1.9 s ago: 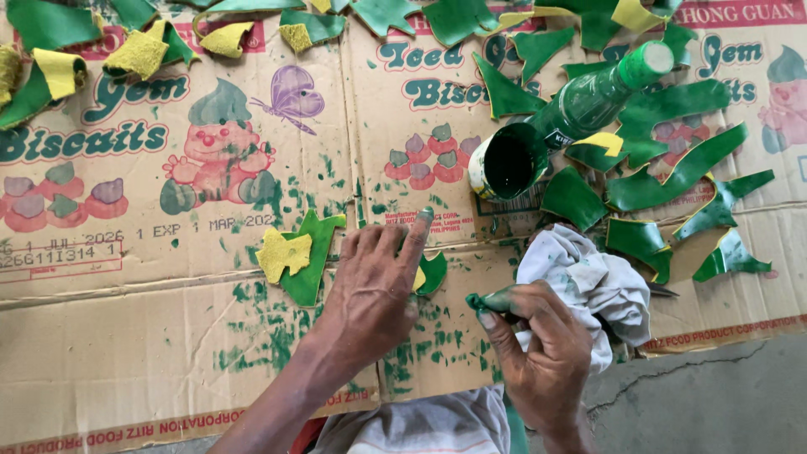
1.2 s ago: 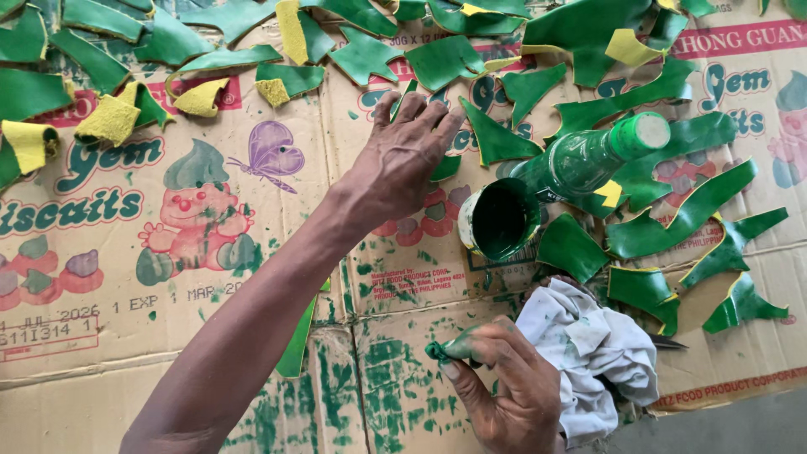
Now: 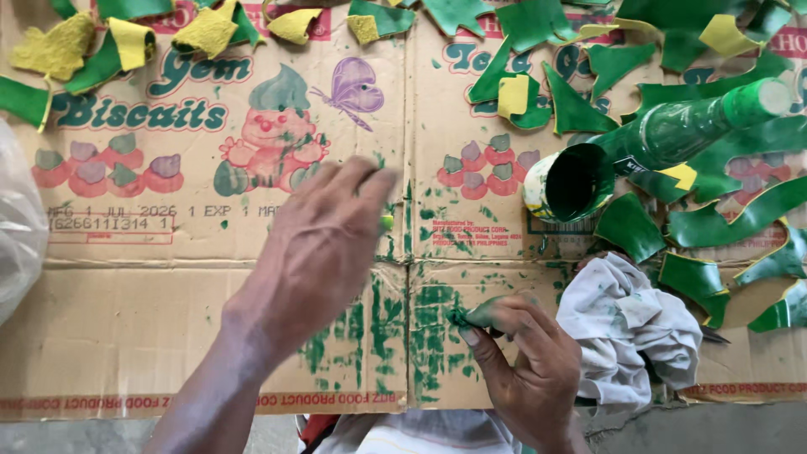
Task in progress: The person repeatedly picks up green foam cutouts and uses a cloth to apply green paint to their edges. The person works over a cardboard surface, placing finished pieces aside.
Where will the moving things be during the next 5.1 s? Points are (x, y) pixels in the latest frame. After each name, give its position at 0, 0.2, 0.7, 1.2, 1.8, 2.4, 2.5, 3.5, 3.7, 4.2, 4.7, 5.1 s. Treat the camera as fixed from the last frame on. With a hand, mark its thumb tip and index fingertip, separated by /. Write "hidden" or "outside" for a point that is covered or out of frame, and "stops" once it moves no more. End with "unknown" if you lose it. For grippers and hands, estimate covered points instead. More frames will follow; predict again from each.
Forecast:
jagged green foam cutout with yellow backing: (385, 222) (350, 249) (351, 258) (442, 312) (440, 309) (439, 260) (442, 259) (429, 295) (429, 293) (427, 296) (432, 299) (431, 305)
small green paint-soaked cloth dauber: (467, 318) (454, 324) (456, 333) (493, 317) (581, 219) (555, 181) (561, 176) (446, 235) (443, 265) (450, 265) (450, 249) (435, 253)
left hand: (362, 213)/(389, 169) (323, 268)/(333, 219) (317, 257)/(310, 211) (424, 306)/(424, 265) (421, 303)/(449, 248) (441, 332)/(441, 263) (437, 327)/(441, 262) (401, 318)/(417, 275) (395, 315)/(416, 271) (394, 316)/(412, 264) (397, 320)/(415, 270) (399, 323)/(416, 277)
right hand: (465, 329)/(480, 318) (455, 334)/(466, 322) (457, 343)/(465, 332) (501, 330)/(503, 312) (583, 231)/(591, 214) (556, 185)/(555, 180) (569, 184)/(572, 170) (450, 243)/(452, 233) (451, 269)/(448, 256) (463, 271)/(462, 259) (453, 252)/(456, 240) (442, 246)/(450, 241)

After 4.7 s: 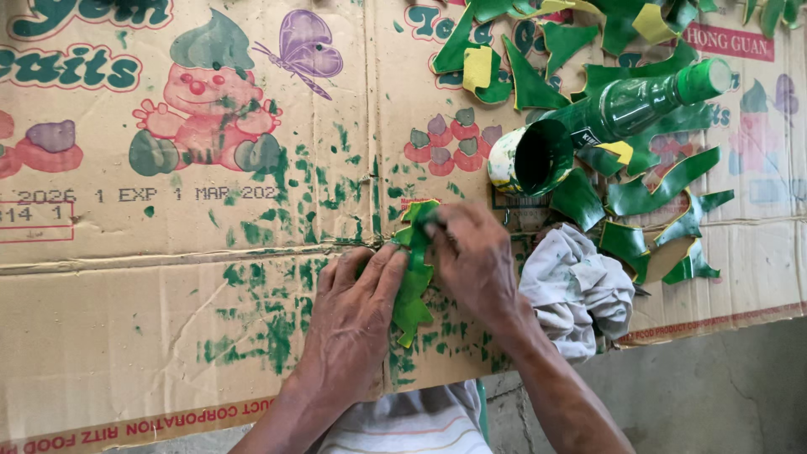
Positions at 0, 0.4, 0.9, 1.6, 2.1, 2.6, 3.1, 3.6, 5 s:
jagged green foam cutout with yellow backing: (414, 274) (412, 280) (410, 276) (416, 279) (417, 291) (420, 297) (417, 298) (413, 293) (395, 289)
small green paint-soaked cloth dauber: (429, 219) (411, 224) (409, 238) (431, 218) (422, 279) (435, 283) (433, 278) (427, 274) (398, 274)
left hand: (377, 300)/(396, 245) (378, 303)/(397, 252) (382, 301)/(387, 250) (370, 306)/(394, 249) (366, 305)/(403, 232) (377, 304)/(406, 253) (370, 299)/(413, 254) (363, 314)/(413, 240) (343, 309)/(413, 237)
right hand: (432, 223)/(436, 210) (418, 216)/(427, 210) (419, 236)/(420, 222) (431, 224)/(434, 207) (433, 295)/(425, 273) (439, 284)/(441, 271) (438, 292)/(436, 274) (429, 289)/(433, 275) (403, 291)/(400, 280)

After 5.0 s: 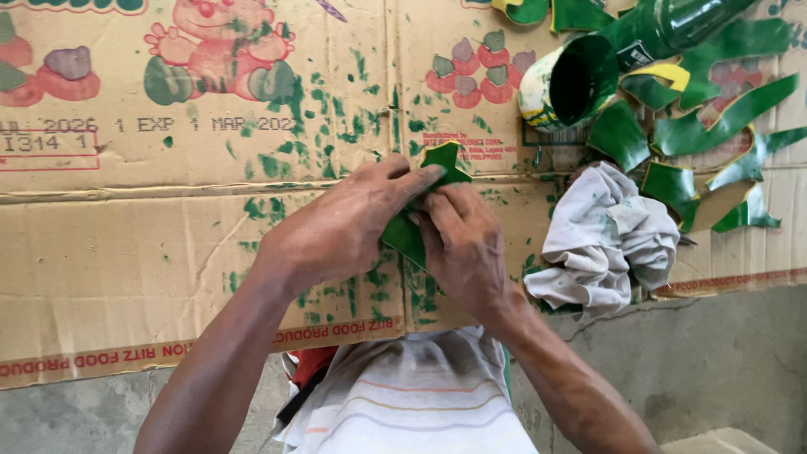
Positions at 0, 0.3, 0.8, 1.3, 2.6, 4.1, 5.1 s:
jagged green foam cutout with yellow backing: (414, 221) (404, 222) (429, 192) (422, 222) (428, 214) (515, 167) (735, 287)
small green paint-soaked cloth dauber: (417, 206) (405, 220) (388, 238) (469, 287) (436, 275) (536, 311) (749, 344)
left hand: (360, 238)/(436, 167) (365, 235)/(436, 169) (371, 234)/(435, 173) (368, 239)/(429, 156) (379, 239)/(434, 160) (468, 223)/(517, 109) (707, 281)/(737, 273)
right hand: (422, 225)/(419, 211) (407, 235)/(404, 217) (391, 242)/(391, 229) (476, 296)/(478, 282) (439, 289)/(446, 270) (536, 319)/(562, 309) (737, 348)/(769, 344)

